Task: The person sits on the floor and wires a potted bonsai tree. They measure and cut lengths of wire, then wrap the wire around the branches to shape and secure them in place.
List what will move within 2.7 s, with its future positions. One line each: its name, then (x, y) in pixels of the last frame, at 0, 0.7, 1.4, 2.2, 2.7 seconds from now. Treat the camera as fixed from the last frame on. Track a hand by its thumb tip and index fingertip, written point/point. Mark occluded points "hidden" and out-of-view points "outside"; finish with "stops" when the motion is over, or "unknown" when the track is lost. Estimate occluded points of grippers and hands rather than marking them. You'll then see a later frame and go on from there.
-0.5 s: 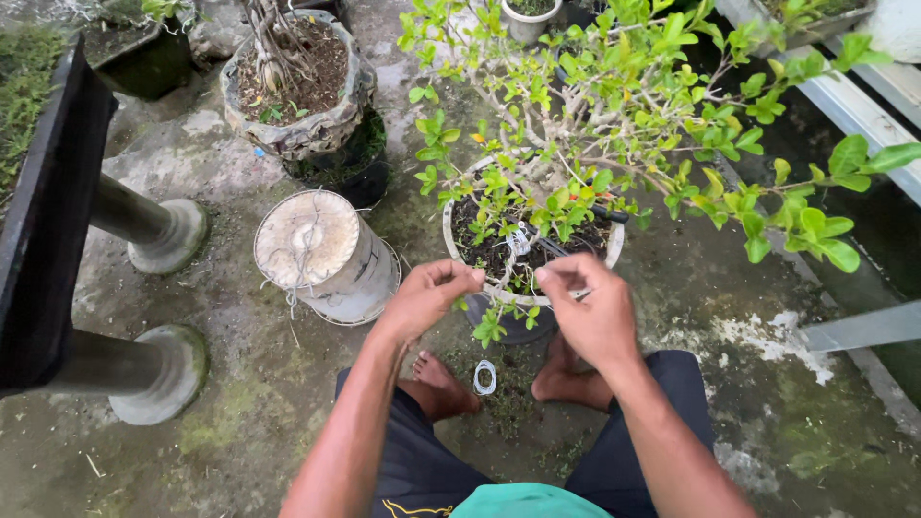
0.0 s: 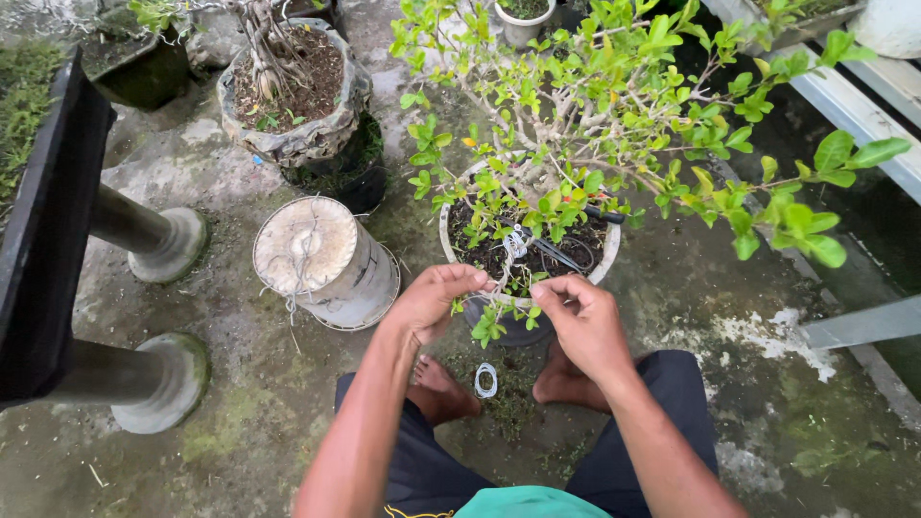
short bent piece of wire: (502, 294) (488, 290) (481, 289) (398, 342) (398, 342)
left hand: (489, 277)/(490, 283) (483, 282)/(471, 289) (486, 282)/(466, 294) (505, 332)/(492, 305) (509, 336)/(499, 308)
right hand: (537, 290)/(533, 287) (581, 345)/(578, 348) (597, 378)/(594, 382) (598, 396)/(595, 401) (531, 262)/(539, 260)

